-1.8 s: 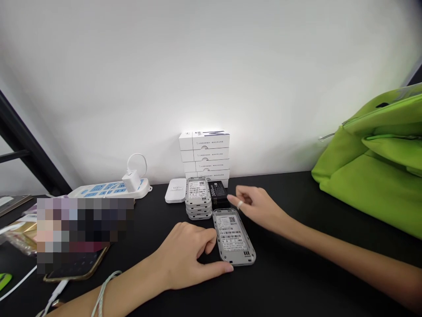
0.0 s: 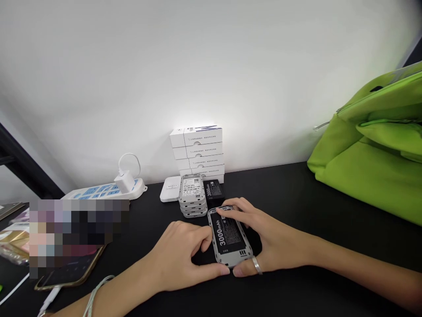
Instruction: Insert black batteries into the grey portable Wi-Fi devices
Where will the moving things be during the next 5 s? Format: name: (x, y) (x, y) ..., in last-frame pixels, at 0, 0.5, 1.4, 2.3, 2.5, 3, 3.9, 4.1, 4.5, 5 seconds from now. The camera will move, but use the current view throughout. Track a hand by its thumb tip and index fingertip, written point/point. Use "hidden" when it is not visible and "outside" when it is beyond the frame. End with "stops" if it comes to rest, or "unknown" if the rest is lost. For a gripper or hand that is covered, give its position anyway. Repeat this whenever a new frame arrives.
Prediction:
grey portable Wi-Fi device: (229, 236) (240, 194) hidden (231, 191) stops
grey portable Wi-Fi device: (192, 188) (192, 188) (191, 188) (225, 234) (225, 234) (225, 234) (228, 238) (236, 235) (264, 189) (255, 190)
black 3000mAh battery: (228, 233) (239, 192) hidden (232, 189) stops
black 3000mAh battery: (212, 188) (212, 188) (212, 188) (212, 188) (212, 188) (219, 197) (227, 233) (236, 230) (264, 186) (255, 188)
left hand: (228, 272)/(199, 254) (227, 266)/(200, 255) (226, 267)/(200, 254) (225, 269)/(197, 254) (226, 269)/(197, 254) (226, 270)/(197, 254) (227, 264)/(199, 254) (225, 259)/(200, 255) stops
right hand: (241, 278)/(213, 211) (243, 208)/(236, 180) (194, 184)/(207, 179) (225, 224)/(249, 223) (219, 201)/(231, 195) (220, 214)/(221, 186) (236, 281)/(214, 217) (249, 272)/(223, 204) (270, 202)/(257, 178) (251, 194)/(245, 175)

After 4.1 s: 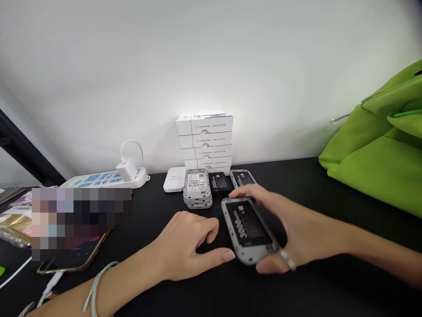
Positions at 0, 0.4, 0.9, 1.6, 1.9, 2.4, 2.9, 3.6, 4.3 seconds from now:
grey portable Wi-Fi device: (249, 229) (276, 182) (266, 181) stops
grey portable Wi-Fi device: (197, 184) (197, 184) (197, 184) (223, 200) (240, 225) (235, 227) (235, 227) (236, 228) (237, 231)
black 3000mAh battery: (248, 224) (275, 179) (265, 179) stops
black 3000mAh battery: (219, 182) (219, 182) (219, 182) (219, 182) (219, 182) (221, 182) (224, 182) (235, 224) (235, 226)
left hand: (234, 253)/(206, 247) (234, 252)/(206, 245) (233, 254)/(206, 247) (233, 254)/(203, 247) (238, 265)/(203, 246) (233, 259)/(202, 246) (233, 260)/(202, 246) (234, 260)/(204, 245) (236, 263)/(204, 245)
right hand: (260, 267)/(232, 196) (280, 196)/(266, 171) (261, 187)/(254, 167) (231, 198)/(242, 190) (248, 222)/(264, 218) (225, 191)/(224, 180) (222, 194)/(217, 166) (242, 265)/(224, 210) (241, 271)/(219, 208)

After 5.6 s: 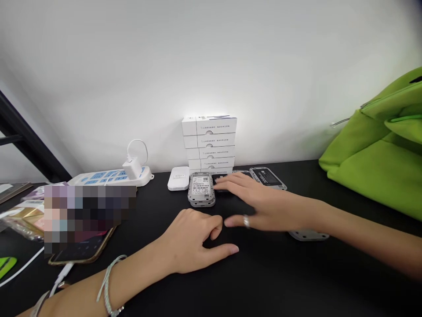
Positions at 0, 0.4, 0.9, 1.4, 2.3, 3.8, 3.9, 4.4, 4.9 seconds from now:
grey portable Wi-Fi device: (201, 188) (199, 188) (242, 214) (237, 224) (239, 226) (269, 218) stops
grey portable Wi-Fi device: hidden hidden (202, 191) (202, 191) (202, 191) (202, 191) (202, 191) (202, 194) (231, 218)
black 3000mAh battery: (224, 183) (224, 183) (224, 183) (225, 183) (235, 208) (268, 215) stops
left hand: (236, 248)/(209, 241) (235, 249)/(208, 242) (240, 252)/(205, 244) (241, 261)/(206, 241) (242, 261)/(206, 240) (233, 235)/(208, 242) (232, 236)/(208, 243) (232, 239)/(207, 246) (241, 249)/(201, 236)
right hand: (228, 225)/(212, 189) (200, 208)/(198, 164) (253, 243)/(237, 179) (229, 195)/(220, 175) (245, 232)/(232, 193) (273, 252)/(245, 216) (258, 245)/(237, 211) (202, 214)/(193, 170) (244, 253)/(218, 188)

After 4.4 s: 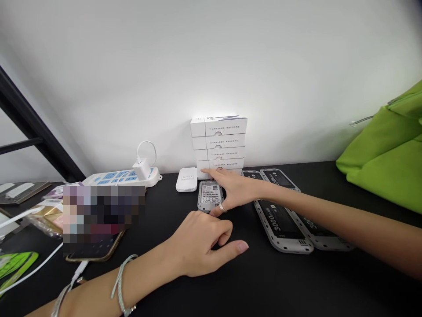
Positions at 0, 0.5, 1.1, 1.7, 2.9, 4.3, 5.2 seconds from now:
grey portable Wi-Fi device: (282, 225) (282, 225) (282, 225) (282, 225) (282, 225) hidden (241, 227)
grey portable Wi-Fi device: (210, 195) (242, 222) (241, 221) (241, 224) (262, 189) (283, 174) (283, 174)
black 3000mAh battery: (280, 220) (280, 220) (280, 220) (280, 220) (280, 220) hidden (240, 220)
black 3000mAh battery: (236, 186) (236, 186) (234, 186) (236, 177) (261, 185) (282, 173) (282, 173)
left hand: (243, 244)/(217, 250) (253, 255)/(211, 240) (246, 247)/(212, 240) (246, 250)/(213, 241) (231, 216)/(209, 235) (223, 223)/(209, 235) (245, 259)/(221, 211)
right hand: (211, 216)/(201, 171) (257, 260)/(228, 190) (243, 198)/(223, 175) (246, 194)/(229, 165) (269, 211)/(246, 171) unknown

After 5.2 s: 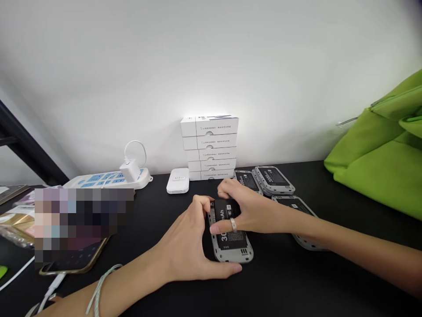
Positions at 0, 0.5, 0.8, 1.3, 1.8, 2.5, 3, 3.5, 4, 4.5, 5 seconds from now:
grey portable Wi-Fi device: (247, 181) (247, 182) (247, 182) (247, 183) (250, 220) (240, 248) (221, 214) (206, 196) (204, 190) stops
grey portable Wi-Fi device: (230, 232) (209, 201) (203, 194) (203, 193) (205, 204) stops
grey portable Wi-Fi device: (274, 179) (274, 179) (274, 179) (274, 179) (274, 179) (274, 179) (274, 179) (274, 179) (273, 177) (272, 175) (244, 247)
black 3000mAh battery: (247, 180) (247, 181) (247, 181) (247, 181) (248, 215) (236, 242) (225, 190) (228, 186) (224, 183) stops
black 3000mAh battery: (229, 225) (231, 194) (226, 194) (222, 187) (222, 187) (222, 187) hidden hidden hidden hidden hidden
black 3000mAh battery: (273, 177) (273, 177) (273, 177) (273, 177) (273, 177) (273, 177) (273, 177) (273, 177) (272, 175) (271, 173) (242, 241)
left hand: (235, 264)/(210, 215) (214, 218)/(202, 191) (202, 208)/(198, 189) (200, 207)/(199, 190) (220, 227)/(218, 203) (248, 301)/(226, 210) (226, 239)/(200, 192) (210, 208)/(199, 186) (201, 202)/(200, 183) (211, 212)/(210, 186) (252, 308)/(234, 205)
right hand: (217, 232)/(230, 205) (229, 195)/(226, 186) (226, 210)/(221, 190) (242, 207)/(238, 179) (251, 254)/(240, 206) (231, 269)/(238, 230) (228, 203)/(225, 173) (226, 201)/(219, 184) (235, 199)/(225, 179) (277, 196)/(259, 164) (258, 293)/(232, 228)

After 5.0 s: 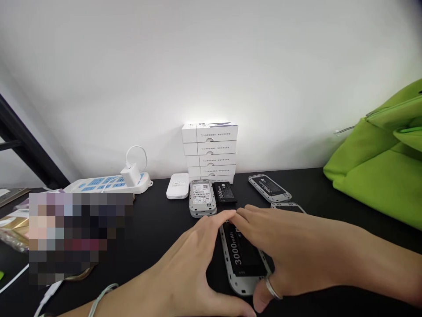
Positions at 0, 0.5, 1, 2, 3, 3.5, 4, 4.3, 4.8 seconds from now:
grey portable Wi-Fi device: (269, 188) (269, 188) hidden hidden (242, 252) (245, 265) (241, 248) (210, 205) (204, 188)
grey portable Wi-Fi device: (244, 255) (236, 248) (209, 203) (202, 193) (202, 191) (202, 191) (202, 191) hidden hidden
black 3000mAh battery: (268, 186) (268, 186) hidden hidden (238, 243) (244, 258) (239, 240) (237, 182) (226, 188)
black 3000mAh battery: (242, 249) (238, 241) (235, 186) (222, 189) (222, 189) (222, 189) (222, 189) hidden hidden
left hand: outside/(233, 212) (237, 287)/(219, 211) (214, 219)/(199, 185) (203, 205)/(195, 183) (248, 308)/(231, 214) (249, 316)/(233, 224) (240, 286)/(221, 207) (217, 227)/(195, 183) (201, 202)/(202, 185)
right hand: (259, 305)/(232, 236) (217, 235)/(235, 226) (229, 181)/(238, 177) unknown

